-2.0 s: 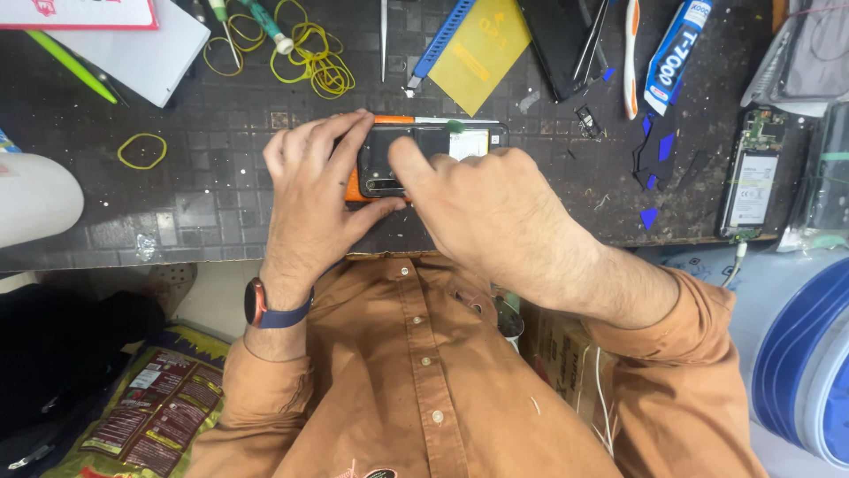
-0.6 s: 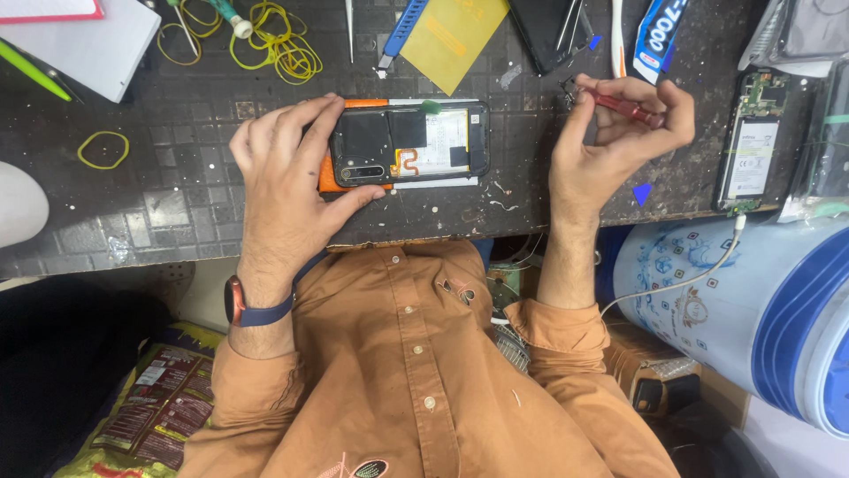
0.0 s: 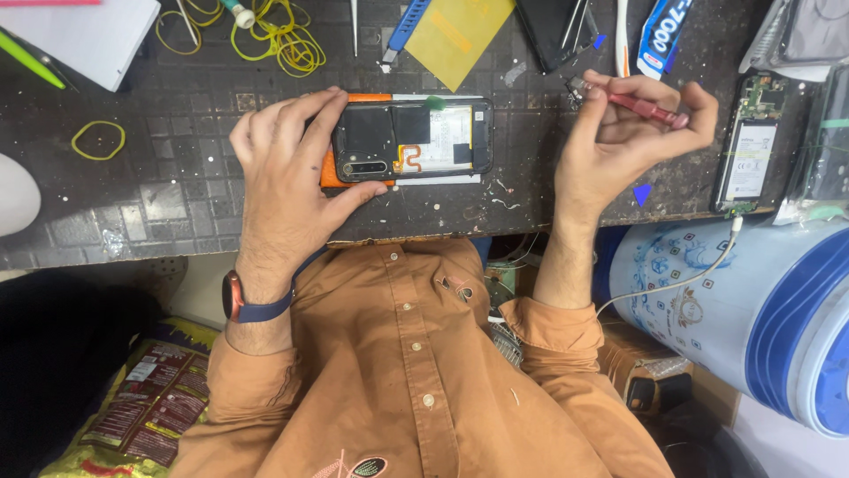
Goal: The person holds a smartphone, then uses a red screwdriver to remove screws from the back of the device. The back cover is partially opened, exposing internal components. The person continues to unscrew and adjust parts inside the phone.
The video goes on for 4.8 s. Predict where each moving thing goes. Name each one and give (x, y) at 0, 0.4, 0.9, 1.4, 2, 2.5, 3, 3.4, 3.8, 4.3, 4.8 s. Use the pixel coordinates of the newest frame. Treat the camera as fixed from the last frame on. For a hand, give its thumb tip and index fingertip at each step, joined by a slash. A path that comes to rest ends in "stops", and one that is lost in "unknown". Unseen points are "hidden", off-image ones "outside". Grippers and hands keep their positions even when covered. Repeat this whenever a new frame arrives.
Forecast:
red precision screwdriver: (634, 104) (469, 115) (400, 113) (406, 116) (411, 112) (410, 113) (412, 114) (409, 114) (408, 115) (401, 116) (394, 126)
left hand: (386, 194)/(341, 98) (382, 194)/(337, 97) (380, 193)/(332, 95) (375, 195)/(332, 105) (346, 152)/(330, 143) (344, 153)/(335, 149) (345, 153)/(336, 149) (348, 155)/(336, 150) (358, 167)/(330, 131) stops
right hand: (598, 85)/(680, 86) (437, 125)/(527, 71) (367, 133)/(425, 67) (369, 131)/(436, 67) (376, 126)/(443, 65) (376, 127)/(441, 65) (376, 127)/(442, 69) (374, 127)/(438, 68) (372, 128)/(439, 69) (365, 132)/(425, 74) (361, 140)/(403, 92)

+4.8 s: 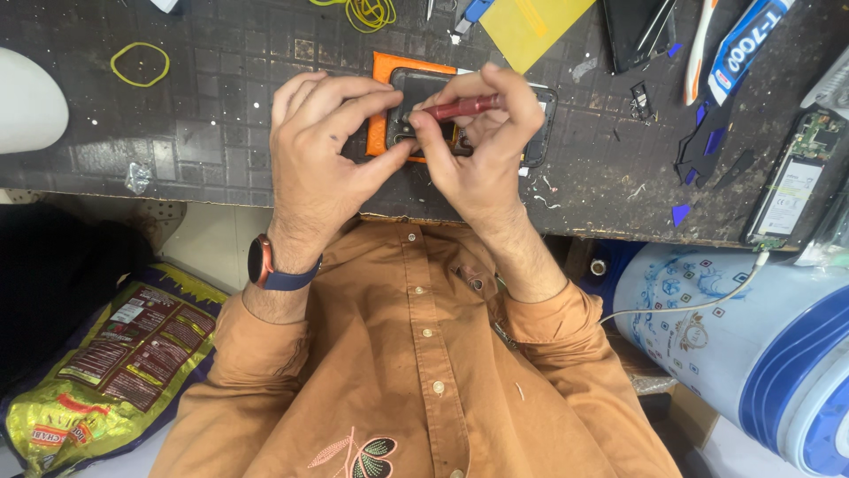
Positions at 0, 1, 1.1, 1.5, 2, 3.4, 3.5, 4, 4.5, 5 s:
red precision screwdriver: (459, 108) hidden hidden hidden hidden (647, 132) (696, 154) (696, 160) (720, 169) (592, 150)
left hand: (406, 145)/(392, 99) (402, 136)/(384, 94) (403, 137)/(384, 93) (398, 136)/(383, 96) (396, 139)/(381, 101) (402, 145)/(385, 108) (402, 146)/(385, 109) (404, 145)/(387, 108) (401, 147)/(387, 106) (413, 167)/(389, 102)
right hand: (416, 116)/(482, 73) (401, 118)/(438, 73) (393, 112)/(441, 69) (391, 126)/(423, 70) (395, 119)/(417, 81) (611, 125)/(719, 115) (658, 130)/(773, 145) (672, 140)/(747, 155) (689, 146)/(772, 179) (564, 153)/(652, 115)

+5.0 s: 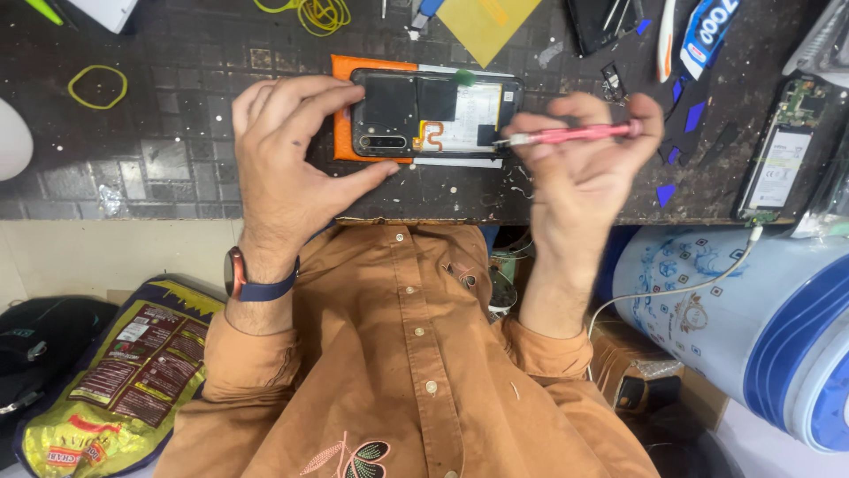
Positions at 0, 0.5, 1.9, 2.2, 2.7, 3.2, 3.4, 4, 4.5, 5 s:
red precision screwdriver: (573, 134) (442, 103) (444, 107) (443, 108) (445, 109) (449, 111) (447, 109) (452, 110) stops
left hand: (390, 165)/(356, 100) (386, 169)/(363, 108) (384, 161)/(369, 118) (382, 158)/(368, 118) (376, 150)/(369, 122) (380, 151)/(371, 125) (380, 153)/(370, 126) (379, 160)/(371, 140) (386, 154)/(369, 147) (388, 155)/(367, 147)
right hand: (543, 139)/(635, 92) (409, 125)/(494, 48) (406, 125)/(489, 57) (403, 127)/(488, 60) (405, 126)/(492, 64) (410, 124)/(497, 63) (407, 127)/(494, 64) (408, 126)/(499, 64) (418, 121)/(508, 65) (416, 124)/(509, 67)

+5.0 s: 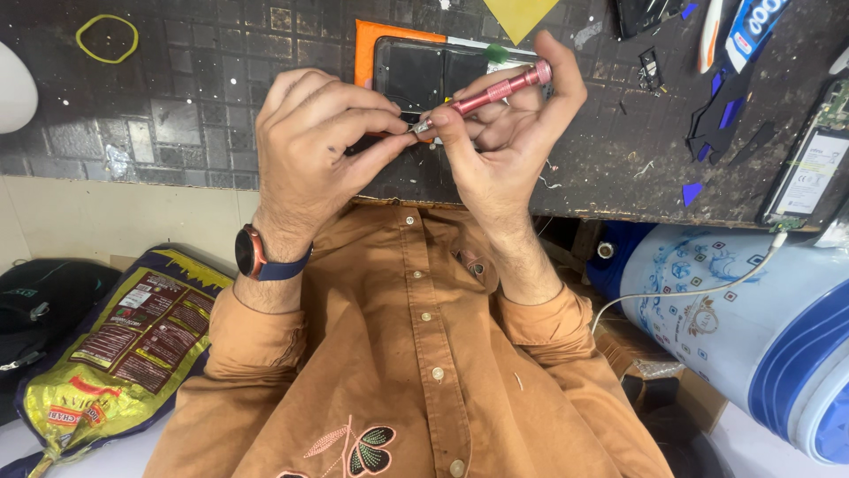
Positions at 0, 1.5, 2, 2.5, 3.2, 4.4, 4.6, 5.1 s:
red precision screwdriver: (486, 97) (465, 114) (405, 131) hidden hidden hidden hidden (438, 134)
left hand: (411, 138)/(391, 128) (397, 138)/(394, 116) (390, 137)/(392, 115) (403, 145)/(386, 69) (406, 143)/(378, 35) (398, 144)/(374, 43) stops
right hand: (442, 107)/(546, 51) (419, 123)/(511, 79) (410, 159)/(404, 147) (406, 143)/(449, 123) (412, 144)/(451, 111) (437, 153)/(434, 133) (429, 149)/(431, 130) (429, 148)/(451, 117)

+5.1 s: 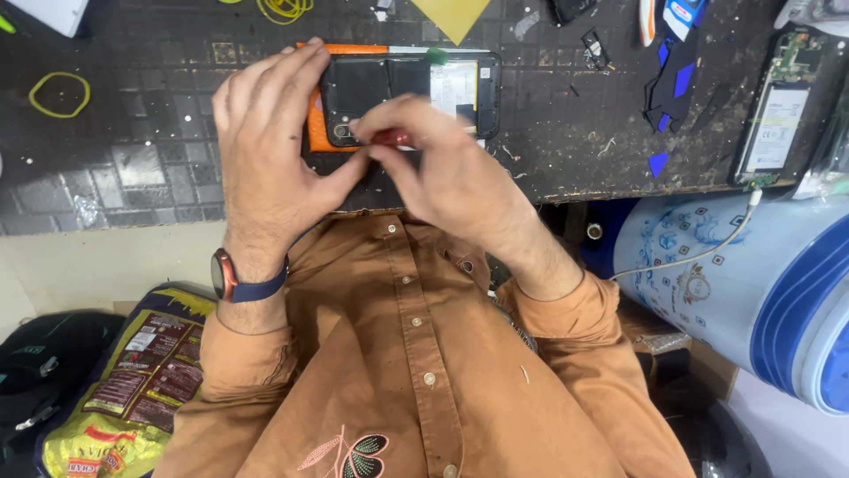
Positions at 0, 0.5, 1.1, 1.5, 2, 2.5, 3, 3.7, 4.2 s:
red precision screwdriver: (390, 137) (660, 122) (639, 105) (627, 144) (595, 182) (593, 187) (562, 227) (541, 239) (548, 244)
left hand: (362, 155)/(320, 59) (369, 155)/(321, 66) (371, 155)/(323, 65) (415, 160)/(384, 109) (482, 166)/(502, 159) (483, 178)/(501, 173) (466, 180)/(463, 188) (473, 196)/(461, 196) (466, 198)/(459, 203)
right hand: (387, 152)/(395, 119) (639, 97)/(740, 112) (620, 91)/(666, 96) (619, 140)/(687, 130) (580, 184)/(653, 162) (572, 188)/(663, 168) (497, 196)/(509, 187) (477, 205)/(492, 192) (507, 203)/(519, 207)

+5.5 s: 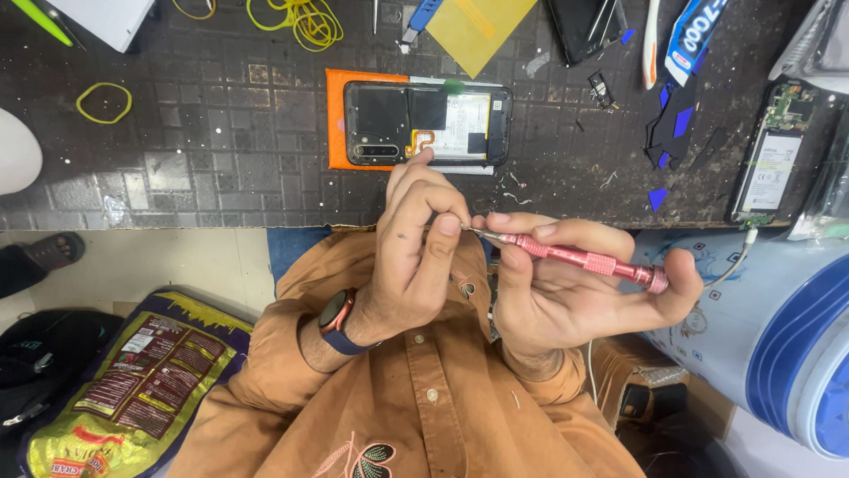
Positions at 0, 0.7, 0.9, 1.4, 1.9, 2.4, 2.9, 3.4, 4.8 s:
red precision screwdriver: (573, 256) (562, 274) (570, 262) (598, 165) (573, 143) (591, 120) (588, 121) (590, 120) (578, 141)
left hand: (455, 215)/(461, 217) (461, 211)/(460, 215) (460, 211)/(462, 213) (409, 162)/(399, 129) (411, 138)/(371, 76) (418, 143)/(379, 83) (452, 175)/(400, 81) (448, 168)/(400, 78) (449, 166)/(399, 75)
right hand: (509, 241)/(676, 260) (494, 240)/(649, 294) (496, 232)/(670, 278) (552, 153)/(689, 181) (533, 142)/(636, 139) (553, 115)/(668, 103) (549, 98)/(660, 75) (543, 108)/(655, 91) (537, 138)/(598, 139)

